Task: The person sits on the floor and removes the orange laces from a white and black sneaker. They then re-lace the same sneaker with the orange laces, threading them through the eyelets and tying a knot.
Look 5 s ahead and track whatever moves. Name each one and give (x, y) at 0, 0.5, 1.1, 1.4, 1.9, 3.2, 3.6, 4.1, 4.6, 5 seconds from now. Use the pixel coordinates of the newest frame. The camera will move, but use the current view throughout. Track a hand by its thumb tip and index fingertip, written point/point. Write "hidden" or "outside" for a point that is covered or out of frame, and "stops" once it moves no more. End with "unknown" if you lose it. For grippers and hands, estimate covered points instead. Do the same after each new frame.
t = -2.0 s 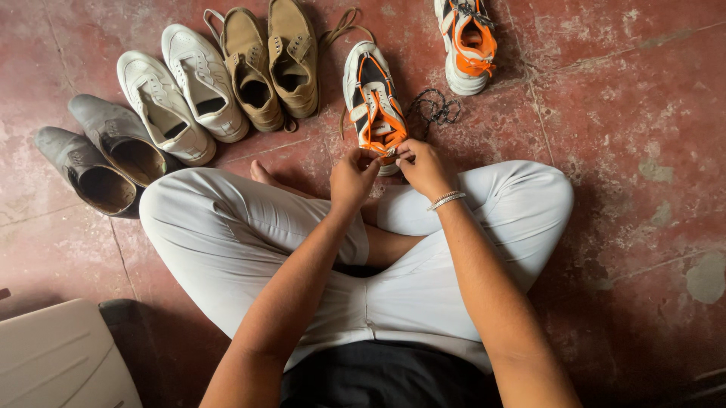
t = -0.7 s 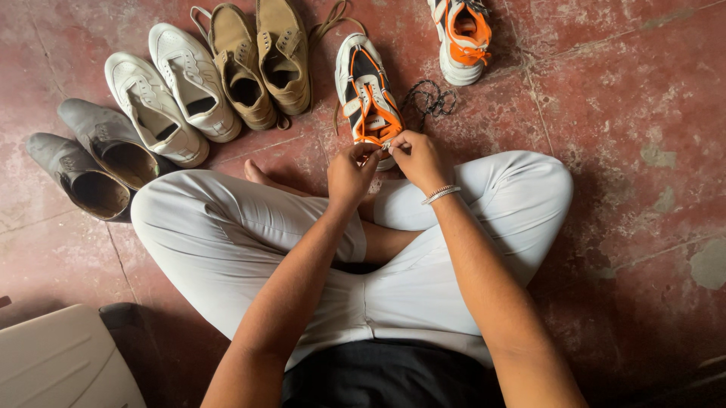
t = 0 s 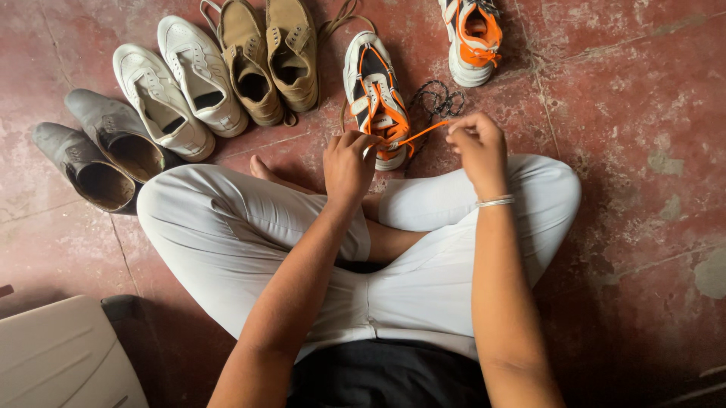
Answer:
orange shoelace: (399, 142) (408, 141) (393, 146) (385, 151) (383, 150) (380, 156) (381, 158) (384, 158) (381, 159) (385, 165)
left hand: (375, 148)/(377, 139) (358, 148)/(353, 145) (308, 168)/(302, 163) (369, 164)/(363, 148) (368, 152)/(363, 149) (369, 140)/(349, 147) (364, 128)/(354, 133) (358, 132)/(352, 141) (369, 173)/(363, 168) (353, 177)/(347, 176)
right hand: (456, 128)/(454, 128) (483, 123)/(486, 125) (437, 155)/(443, 153) (401, 163)/(408, 147) (394, 163)/(401, 162) (386, 187)/(391, 183) (385, 184)/(391, 180) (397, 177)/(404, 175) (402, 177)/(404, 175) (418, 166)/(419, 169)

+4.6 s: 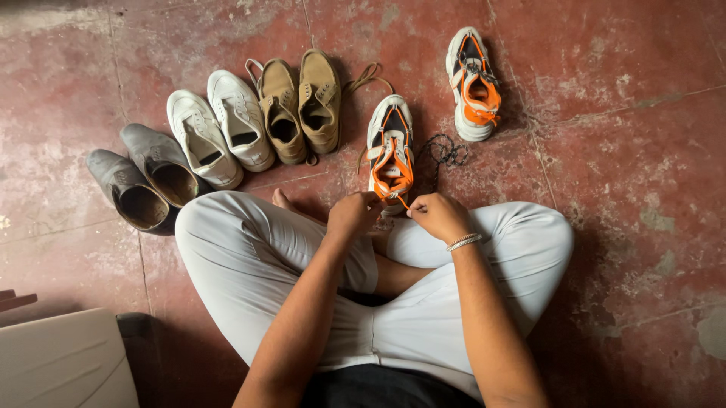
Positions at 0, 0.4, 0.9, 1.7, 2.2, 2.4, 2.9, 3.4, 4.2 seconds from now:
left hand: (382, 207)/(376, 203) (367, 210)/(362, 209) (379, 215)/(376, 212) (382, 206)/(376, 184) (390, 214)/(383, 210) (388, 214)/(384, 206) (388, 214)/(381, 207) (388, 208)/(383, 197) (393, 208)/(384, 215)
right hand: (411, 212)/(413, 211) (426, 204)/(427, 207) (422, 215)/(422, 217) (416, 200)/(412, 184) (411, 197)/(410, 186) (410, 194)/(413, 189) (410, 220)/(417, 218) (410, 215)/(412, 207) (392, 225)/(396, 221)

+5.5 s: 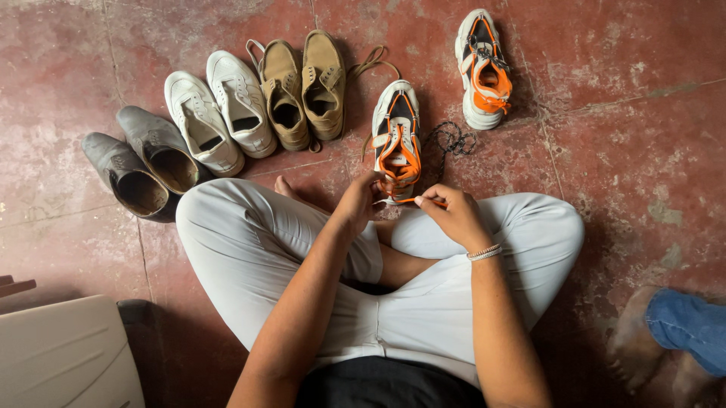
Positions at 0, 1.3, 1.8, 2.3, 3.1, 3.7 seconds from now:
orange shoelace: (398, 198) (395, 183) (396, 186) (401, 195) (402, 190) (397, 189)
left hand: (381, 173)/(389, 182) (393, 201)/(398, 192) (394, 193)/(389, 196) (386, 194)/(369, 193) (365, 184)/(353, 182) (362, 192)/(360, 178)
right hand: (420, 200)/(424, 202) (403, 189)/(404, 185) (398, 201)/(402, 193) (436, 204)/(441, 205) (457, 189)/(454, 189) (425, 203)/(426, 187)

